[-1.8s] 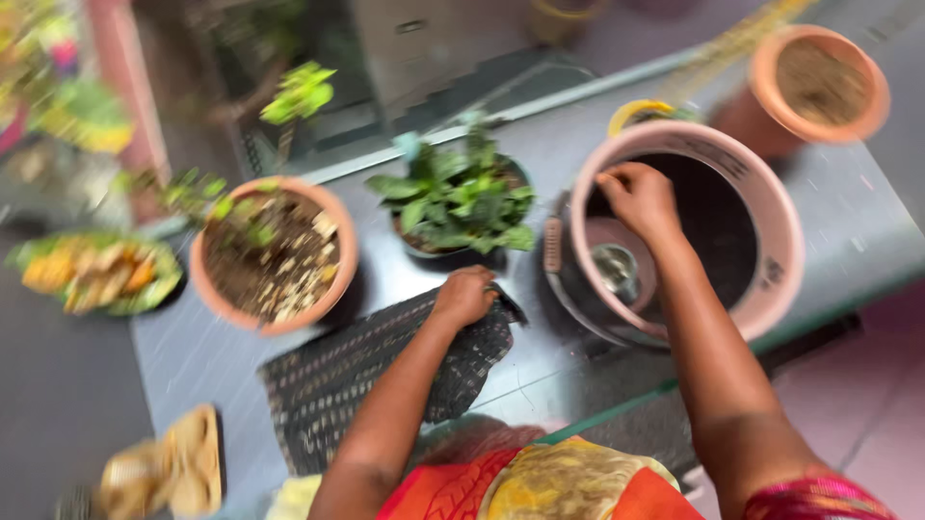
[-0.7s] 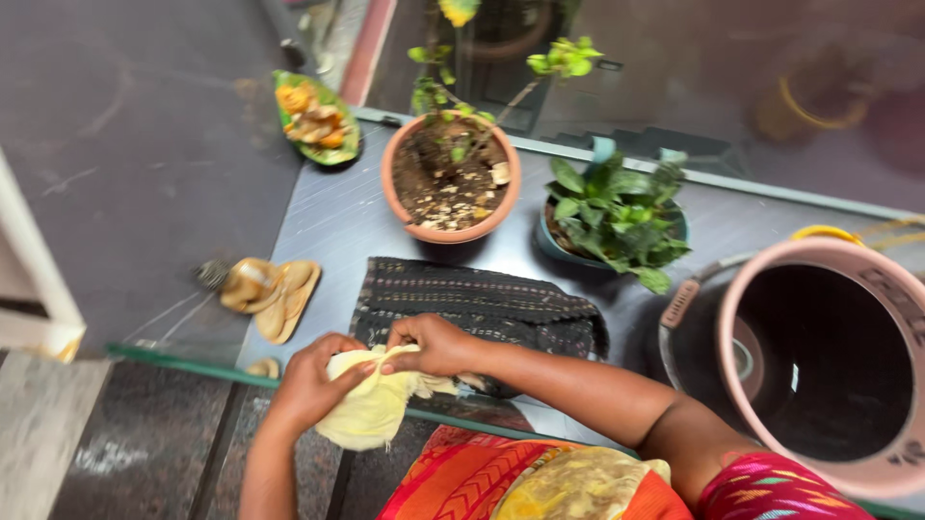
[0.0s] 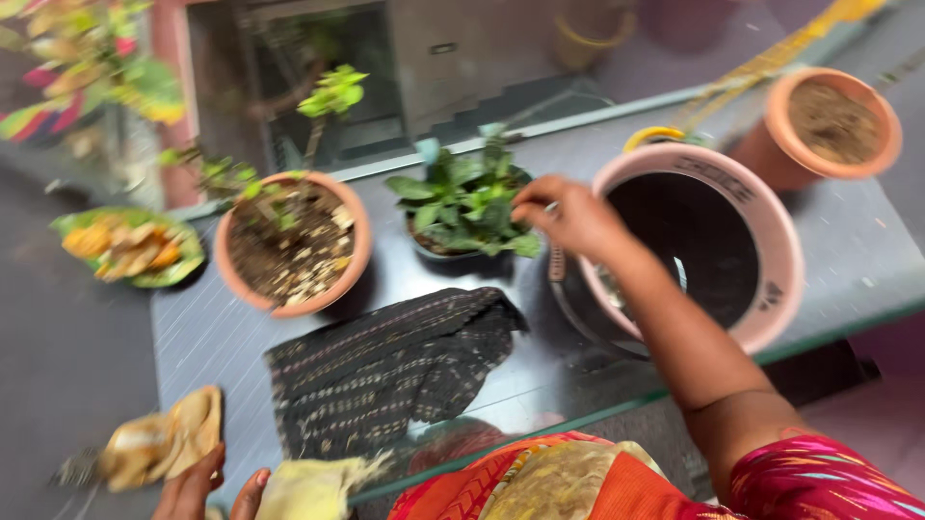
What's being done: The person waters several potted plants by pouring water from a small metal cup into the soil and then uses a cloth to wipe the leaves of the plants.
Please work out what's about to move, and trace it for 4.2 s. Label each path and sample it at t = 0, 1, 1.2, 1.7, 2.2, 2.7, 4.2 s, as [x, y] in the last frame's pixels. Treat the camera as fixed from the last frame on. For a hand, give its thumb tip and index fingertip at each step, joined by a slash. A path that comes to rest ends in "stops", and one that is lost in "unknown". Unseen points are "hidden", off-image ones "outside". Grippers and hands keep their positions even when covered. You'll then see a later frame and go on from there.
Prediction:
small steel cup: [608, 283] [619, 271] [653, 229] [498, 215] [301, 275] [303, 279] [365, 205]
left hand: [270, 468]/[224, 448] [494, 346]/[484, 316] [506, 349]/[498, 313] [520, 308]/[438, 220] [337, 304]/[207, 271] [332, 298]/[215, 271] [403, 255]/[381, 228]
right hand: [516, 216]/[518, 205] [636, 262]/[644, 269] [685, 228]/[689, 226] [538, 196]/[538, 193] [326, 206]/[318, 223] [333, 236]/[316, 229] [360, 223]/[368, 194]

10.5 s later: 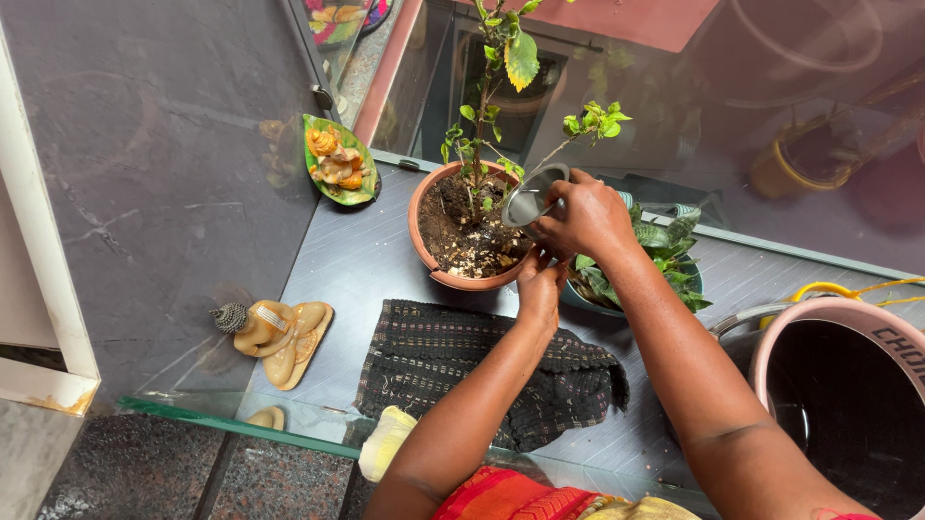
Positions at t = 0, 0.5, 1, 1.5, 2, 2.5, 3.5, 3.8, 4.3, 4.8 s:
small steel cup: [539, 204] [538, 205] [559, 205] [617, 233] [653, 257] [648, 261] [679, 266] [693, 270] [706, 270] [705, 267]
left hand: [564, 262]/[552, 234] [564, 265]/[551, 236] [568, 272]/[563, 239] [617, 297]/[615, 265] [650, 317]/[647, 287] [639, 324]/[635, 292] [668, 328]/[664, 296] [676, 330]/[676, 298] [690, 329]/[688, 299] [691, 327]/[689, 297]
right hand: [543, 227]/[553, 206] [542, 228]/[552, 206] [561, 226]/[578, 207] [622, 250]/[635, 232] [656, 267]/[671, 253] [647, 271]/[664, 255] [682, 274]/[699, 262] [693, 276]/[712, 263] [710, 275]/[730, 262] [708, 273]/[728, 258]

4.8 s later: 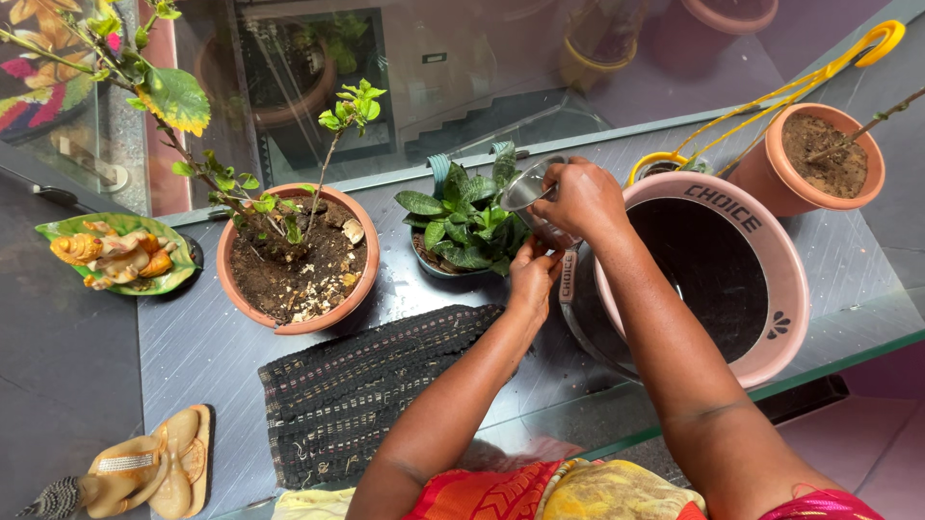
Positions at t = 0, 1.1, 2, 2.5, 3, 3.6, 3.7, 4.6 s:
right hand: [537, 210]/[549, 187] [533, 212]/[546, 192] [522, 223]/[537, 200] [522, 220]/[535, 198] [533, 202]/[548, 180] [546, 200]/[564, 177] [547, 201]/[565, 178] [527, 220]/[542, 197]

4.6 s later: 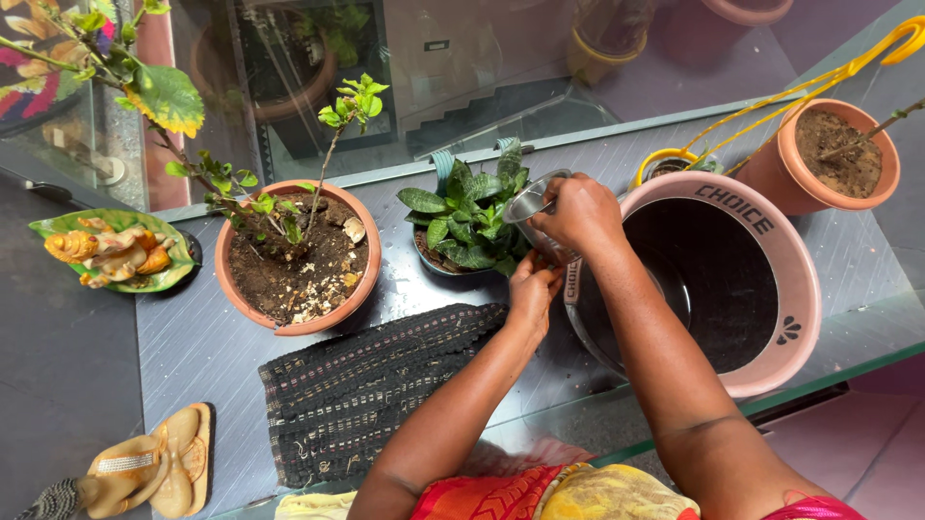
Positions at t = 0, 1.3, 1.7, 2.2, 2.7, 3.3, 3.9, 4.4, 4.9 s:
small steel cup: [541, 214] [525, 222] [524, 219] [538, 206] [586, 190] [759, 212] [820, 214] [814, 214] [795, 206]
dark bucket with pink rim: [698, 285] [698, 285] [698, 285] [698, 285] [698, 285] [663, 296] [607, 312] [640, 310] [640, 310]
left hand: [555, 271]/[548, 243] [544, 276]/[534, 249] [541, 274]/[530, 246] [545, 266]/[535, 238] [556, 261]/[545, 230] [582, 309]/[562, 288] [540, 330]/[527, 311] [654, 290]/[647, 224] [779, 240]/[742, 200]
right hand: [534, 223]/[549, 200] [519, 231]/[532, 207] [522, 228]/[535, 205] [544, 222]/[559, 202] [607, 212]/[624, 197] [752, 228]/[780, 227] [811, 226]/[830, 228] [802, 222]/[825, 224] [786, 217]/[805, 214]

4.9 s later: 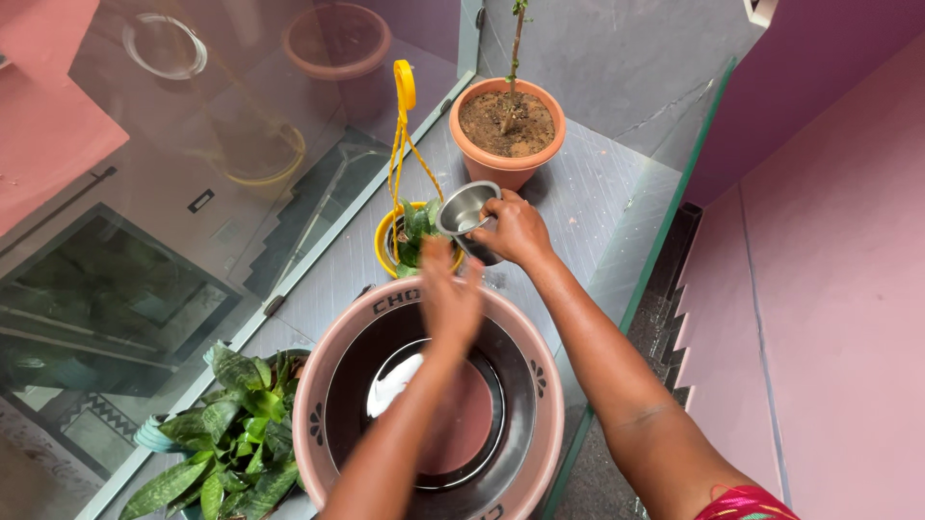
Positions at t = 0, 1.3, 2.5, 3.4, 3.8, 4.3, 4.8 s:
small steel cup: [473, 218] [461, 212] [467, 216] [472, 219] [470, 219] [464, 219] [492, 197]
left hand: [475, 266]/[432, 245] [409, 244]/[399, 244] [415, 266]/[418, 243] [422, 269]/[419, 246] [421, 267]/[414, 237] [421, 260]/[410, 241] [412, 228]/[403, 234]
right hand: [474, 233]/[486, 217] [457, 242]/[457, 223] [459, 248]/[460, 230] [461, 250]/[464, 231] [460, 249]/[462, 231] [458, 247]/[461, 228] [486, 208]/[500, 192]

